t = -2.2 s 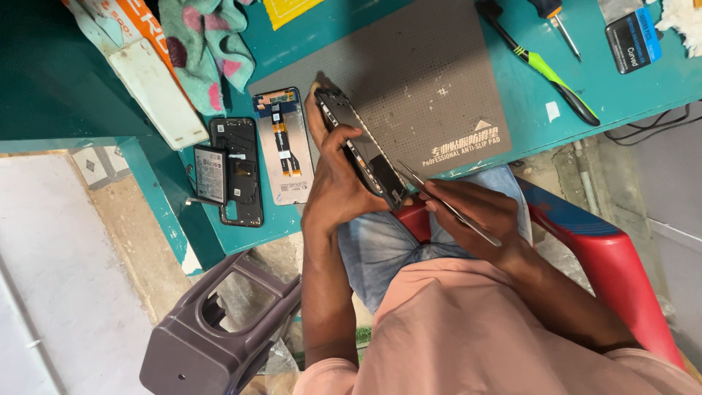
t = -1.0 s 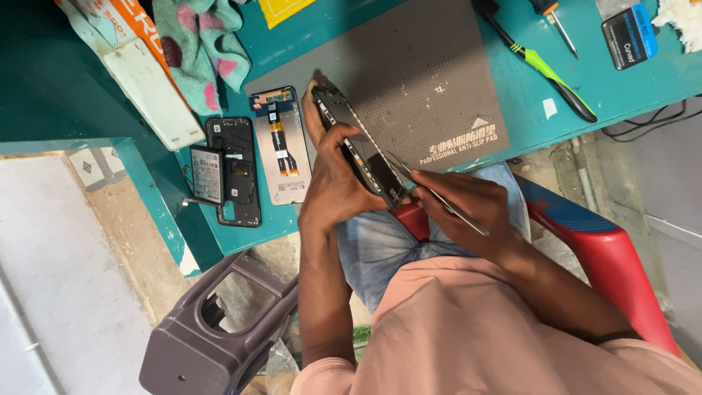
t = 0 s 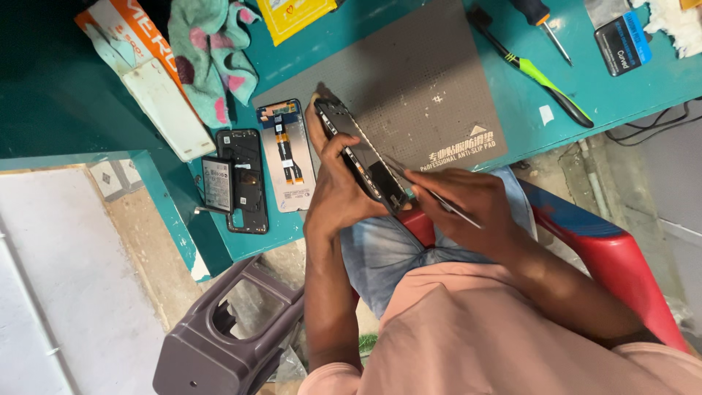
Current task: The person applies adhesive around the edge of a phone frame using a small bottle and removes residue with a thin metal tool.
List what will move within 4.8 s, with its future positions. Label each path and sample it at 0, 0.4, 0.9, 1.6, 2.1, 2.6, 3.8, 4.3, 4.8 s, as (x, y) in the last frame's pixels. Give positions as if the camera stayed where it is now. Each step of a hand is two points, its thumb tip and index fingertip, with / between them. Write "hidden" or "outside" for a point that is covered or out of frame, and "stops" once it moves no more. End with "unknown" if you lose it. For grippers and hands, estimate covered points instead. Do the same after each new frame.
black and grey phone frame: (361, 156) (360, 154) (359, 156) (362, 158) (360, 159) (353, 158) (368, 169) (379, 202) (372, 235)
metal tweezers: (432, 193) (399, 148) (395, 144) (391, 127) (391, 127) (401, 112) (365, 145) stops
green and black toothbrush: (531, 70) (531, 70) (531, 70) (531, 70) (531, 70) (531, 70) (457, 169) (457, 208) (458, 148)
left hand: (409, 201)/(348, 138) (408, 204)/(347, 133) (410, 203)/(347, 135) (409, 205)/(350, 139) (409, 206)/(347, 139) (404, 210)/(330, 140) (412, 225)/(346, 154) (418, 257)/(355, 190) (407, 272)/(344, 218)
right hand: (418, 192)/(408, 169) (387, 151)/(374, 125) (379, 144)/(367, 120) (375, 132)/(363, 108) (374, 130)/(366, 106) (391, 121)/(379, 92) (434, 186)/(432, 167) (456, 208)/(425, 196) (436, 153)/(409, 140)

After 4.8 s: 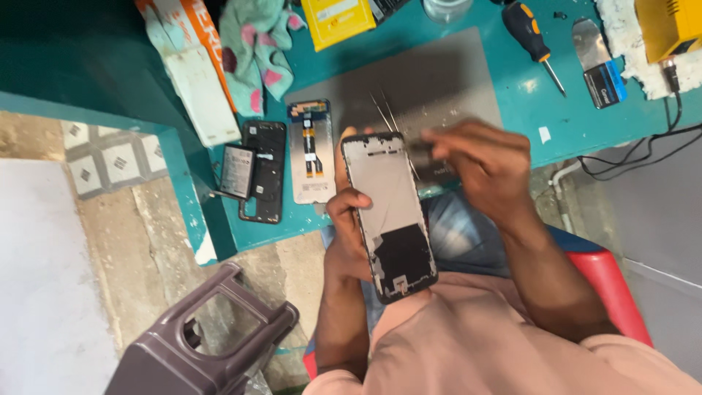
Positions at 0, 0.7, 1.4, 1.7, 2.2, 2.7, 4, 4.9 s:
black and grey phone frame: (389, 216) (380, 242) (385, 228) (380, 230) (385, 237) (379, 225) (368, 233) (377, 158)
metal tweezers: (393, 127) (393, 127) (393, 127) (393, 127) (393, 127) (393, 127) (393, 127) (473, 135)
green and black toothbrush: (466, 148) (464, 147) (472, 162) (464, 155) (468, 141) (466, 166) (544, 87) (537, 74)
left hand: (419, 256)/(366, 197) (354, 217)/(346, 165) (401, 263)/(361, 209) (397, 254)/(356, 208) (401, 285)/(362, 217) (403, 278)/(355, 205) (381, 244)/(345, 211) (420, 207)/(366, 139)
right hand: (447, 150)/(427, 134) (455, 142)/(438, 125) (448, 158)/(422, 152) (451, 162)/(424, 160) (452, 151)/(431, 144) (444, 191)/(423, 189) (510, 67)/(514, 32) (463, 145)/(469, 129)

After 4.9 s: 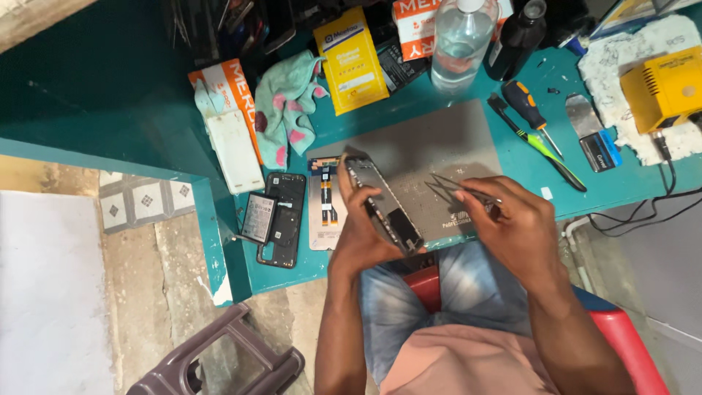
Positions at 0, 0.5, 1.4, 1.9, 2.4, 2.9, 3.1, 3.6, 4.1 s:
black and grey phone frame: (384, 204) (384, 186) (374, 179) stops
metal tweezers: (465, 190) (459, 201) (469, 239) (466, 232) (461, 234) (466, 236) (467, 237) (463, 239) (460, 240)
left hand: (424, 251)/(375, 187) (418, 238)/(380, 167) (415, 224)/(365, 160) (412, 225)/(362, 165) (414, 226)/(364, 168) (410, 229)/(360, 170) (409, 229)/(362, 168) (416, 227)/(368, 161) (416, 227)/(367, 163)
right hand: (462, 195)/(466, 182) (448, 207)/(450, 187) (454, 246)/(453, 227) (450, 244)/(451, 225) stops

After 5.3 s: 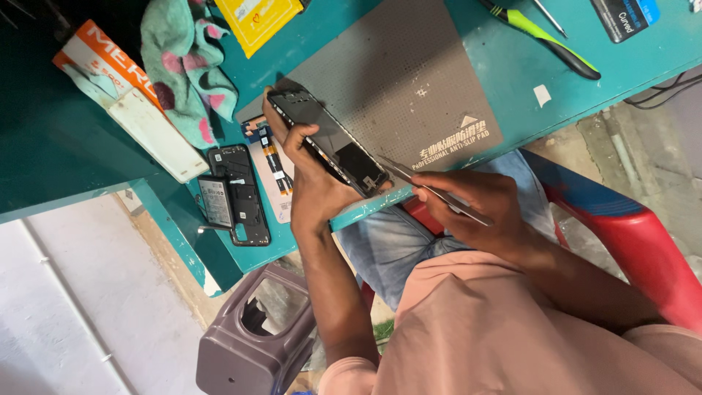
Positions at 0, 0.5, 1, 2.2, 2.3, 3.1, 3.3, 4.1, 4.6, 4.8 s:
black and grey phone frame: (328, 143) (327, 143) (328, 142) (320, 155) (324, 156) (332, 160) (330, 160) (320, 168) stops
metal tweezers: (437, 192) (438, 191) (460, 196) (400, 142) stops
black bottle with yellow label: hidden hidden hidden outside (493, 33) (467, 124) stops
left hand: (393, 185)/(307, 128) (393, 186)/(307, 126) (393, 185)/(307, 126) (390, 175)/(298, 164) (393, 176)/(307, 170) (403, 189)/(323, 172) (404, 191)/(315, 174) (403, 198)/(296, 181) (400, 196)/(299, 176) (401, 192)/(297, 180)
right hand: (424, 196)/(420, 175) (425, 198)/(421, 176) (440, 194)/(437, 171) (484, 1)/outside (476, 70)/(501, 2) (469, 150)/(438, 131) (468, 149)/(439, 127) (469, 147)/(439, 130) stops

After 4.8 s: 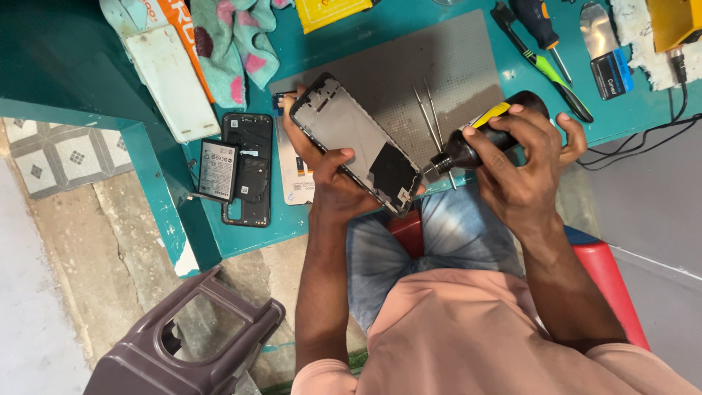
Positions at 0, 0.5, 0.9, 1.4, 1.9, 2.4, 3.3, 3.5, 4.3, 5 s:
black and grey phone frame: (355, 144) (356, 144) (356, 142) (357, 141) (359, 142) (363, 144) (362, 146) (363, 146) (362, 145) (375, 134)
black bottle with yellow label: (489, 132) (490, 132) (490, 130) (491, 129) (493, 131) (497, 136) (493, 132) (491, 130) (491, 127) (556, 18)
left hand: (417, 186)/(337, 148) (420, 187)/(338, 148) (419, 186)/(339, 148) (414, 187)/(339, 153) (415, 185)/(340, 153) (397, 180)/(381, 152) (423, 191)/(344, 152) (422, 190)/(344, 149) (421, 190)/(343, 151) (428, 186)/(366, 110)
right hand: (481, 154)/(466, 135) (481, 153)/(466, 137) (482, 154)/(466, 137) (482, 152)/(464, 137) (483, 149)/(465, 137) (487, 153)/(469, 141) (482, 152)/(466, 132) (482, 152)/(465, 131) (479, 149)/(464, 132) (504, 55)/(565, 0)

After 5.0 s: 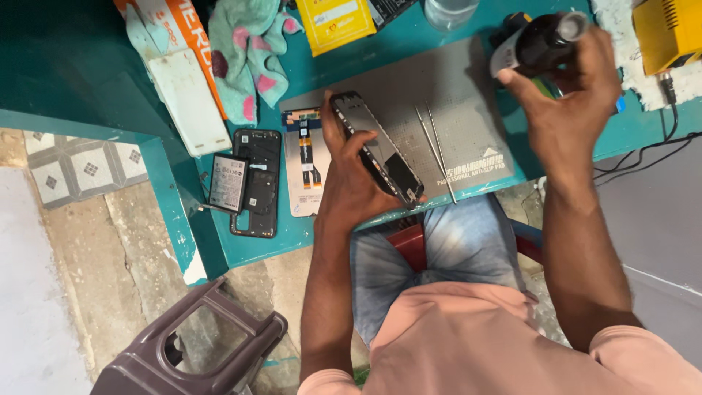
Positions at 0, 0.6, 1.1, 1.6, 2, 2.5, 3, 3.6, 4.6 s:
black and grey phone frame: (377, 149) (380, 147) (379, 148) (374, 153) (374, 154) (365, 150) (385, 154) (406, 185) (367, 174)
metal tweezers: (437, 154) (437, 154) (446, 148) (446, 152) (479, 161) (463, 160) (470, 155) (455, 157) (455, 194)
black bottle with yellow label: (537, 46) (543, 19) (567, 20) stops
left hand: (428, 199)/(369, 127) (425, 201)/(374, 121) (421, 196)/(372, 126) (421, 190)/(375, 151) (422, 190)/(376, 151) (414, 180)/(372, 151) (394, 193)/(378, 169) (436, 213)/(419, 217) (399, 194)/(360, 175)
right hand: (497, 77)/(551, 29) (515, 44)/outside (452, 181)/(463, 165) (461, 170)/(469, 166) (488, 170)/(507, 166) (455, 172)/(465, 150) (467, 165)/(463, 147) (440, 160)/(441, 138) (439, 186)/(444, 169)

